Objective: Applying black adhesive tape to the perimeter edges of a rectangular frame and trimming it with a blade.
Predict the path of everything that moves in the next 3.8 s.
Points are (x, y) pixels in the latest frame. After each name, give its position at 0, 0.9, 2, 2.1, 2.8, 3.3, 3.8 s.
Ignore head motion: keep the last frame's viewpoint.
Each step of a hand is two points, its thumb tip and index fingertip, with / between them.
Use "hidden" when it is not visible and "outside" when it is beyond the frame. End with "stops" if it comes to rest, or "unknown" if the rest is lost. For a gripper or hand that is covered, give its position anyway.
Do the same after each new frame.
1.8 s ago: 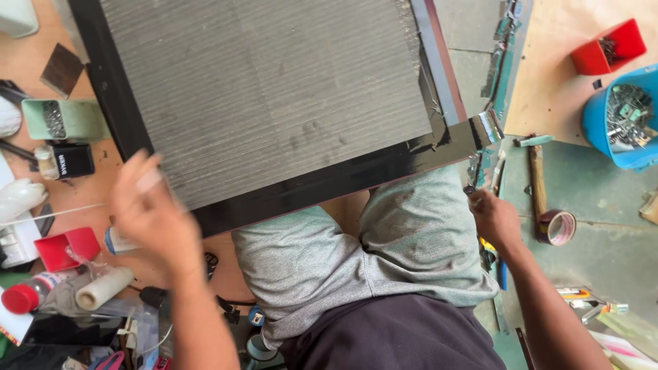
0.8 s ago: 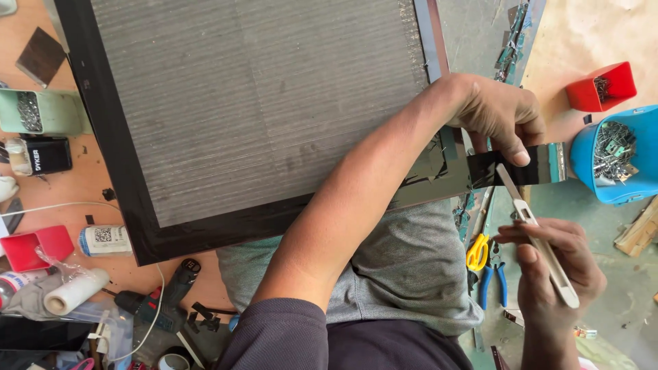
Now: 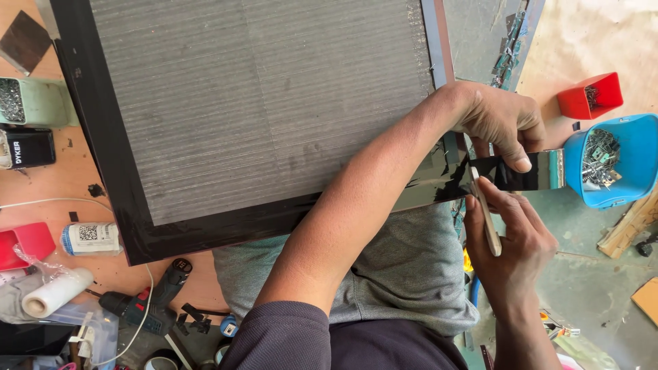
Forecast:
black-edged rectangular frame: (262, 92) (262, 92) (239, 91) (241, 89) (265, 87) (283, 85) (196, 113)
wide black tape roll: (540, 170) (547, 64) hidden hidden outside outside (244, 211)
silver scalpel blade: (485, 211) (472, 243) hidden hidden hidden hidden hidden
left hand: (523, 174)/(520, 165) (517, 92)/(532, 14) (63, 91)/(56, 125) (43, 79)/(30, 105) outside outside (203, 298)/(189, 300)
right hand: (472, 197)/(482, 179) (472, 264)/(491, 231) (374, 53)/(371, 50) (384, 72)/(381, 68) unknown

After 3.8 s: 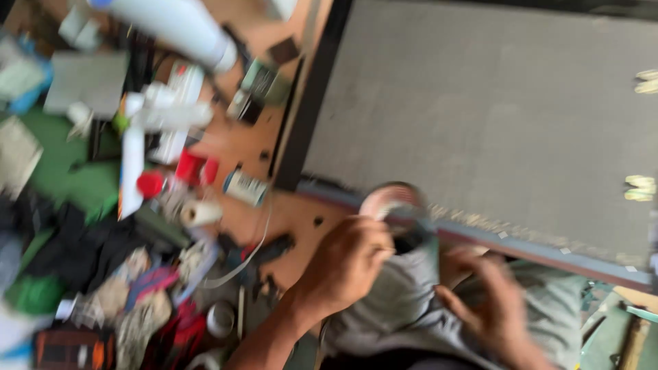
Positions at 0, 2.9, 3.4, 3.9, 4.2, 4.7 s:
black-edged rectangular frame: (493, 118) (439, 123) (437, 121) (432, 124) (445, 123) (454, 126)
wide black tape roll: (396, 214) hidden (580, 252) (572, 254) (567, 255) (518, 244)
left hand: (388, 251)/(384, 245) (287, 178)/(278, 176) (282, 179)/(270, 175) (274, 171)/(276, 174) (267, 172)/(277, 174) (264, 173)/(274, 167)

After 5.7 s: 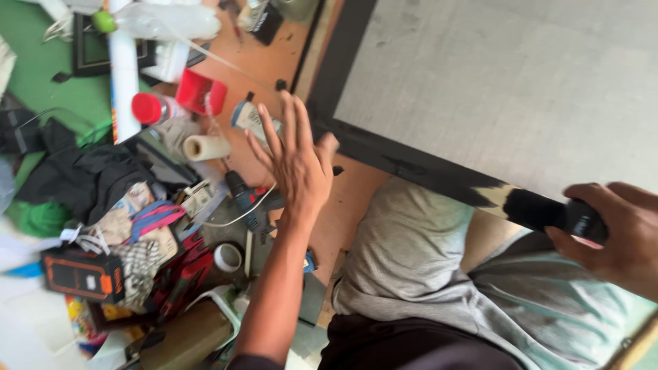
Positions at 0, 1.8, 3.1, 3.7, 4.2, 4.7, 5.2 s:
wide black tape roll: (586, 222) outside outside outside outside outside outside
left hand: (329, 132)/(293, 98) (487, 231)/(473, 159) (488, 233)/(473, 161) (489, 233)/(475, 161) (527, 258)/(509, 166) outside (529, 272)/(528, 188)
right hand: (552, 231)/(568, 193) outside outside outside outside outside (633, 280)/outside

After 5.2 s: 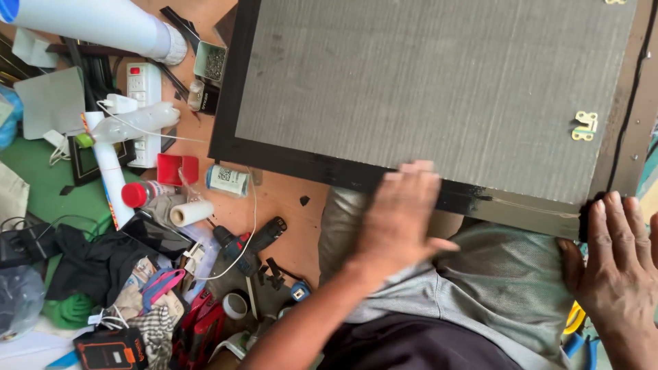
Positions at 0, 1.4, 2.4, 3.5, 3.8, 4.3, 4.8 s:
wide black tape roll: (588, 221) (610, 230) (637, 232) outside outside outside outside
left hand: (456, 250)/(430, 174) (186, 127)/(197, 120) (656, 235)/(632, 208) outside outside outside (622, 250)/outside
right hand: (566, 232)/(599, 207) (603, 228)/(618, 224) (629, 314)/(657, 303) outside outside outside outside

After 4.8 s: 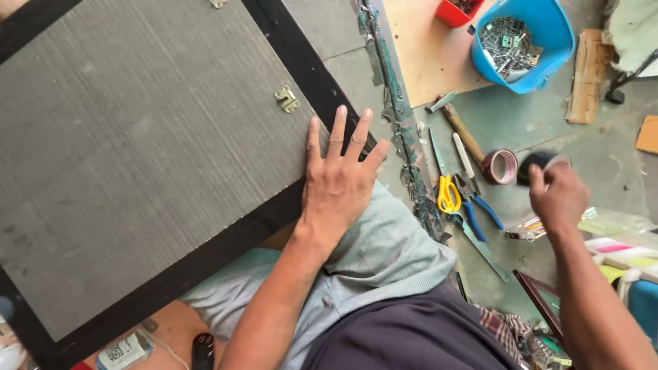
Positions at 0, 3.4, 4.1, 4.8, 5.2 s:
black-edged rectangular frame: (144, 144) (144, 144) (105, 128) (118, 141) (124, 140)
left hand: (381, 170)/(386, 141) outside (37, 347)/(32, 334) (37, 352)/(30, 334) (39, 344)/(32, 328)
right hand: (531, 170)/(543, 180) outside outside outside outside

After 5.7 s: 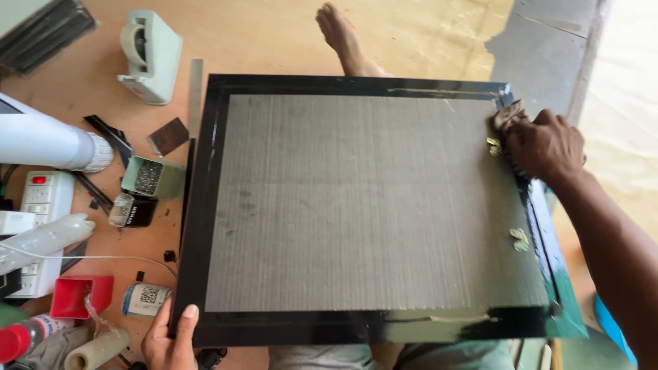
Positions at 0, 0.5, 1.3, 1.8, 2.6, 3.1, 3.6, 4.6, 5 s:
black-edged rectangular frame: (365, 206) (361, 213) (370, 226) (345, 255) stops
striped cloth rag: (516, 125) (534, 258) outside stops
left hand: (192, 309)/(185, 286) (185, 312)/(181, 290) (177, 304)/(174, 279) outside outside outside outside outside outside
right hand: (511, 134)/(515, 134) (531, 274)/(531, 250) (585, 331)/(566, 314) unknown

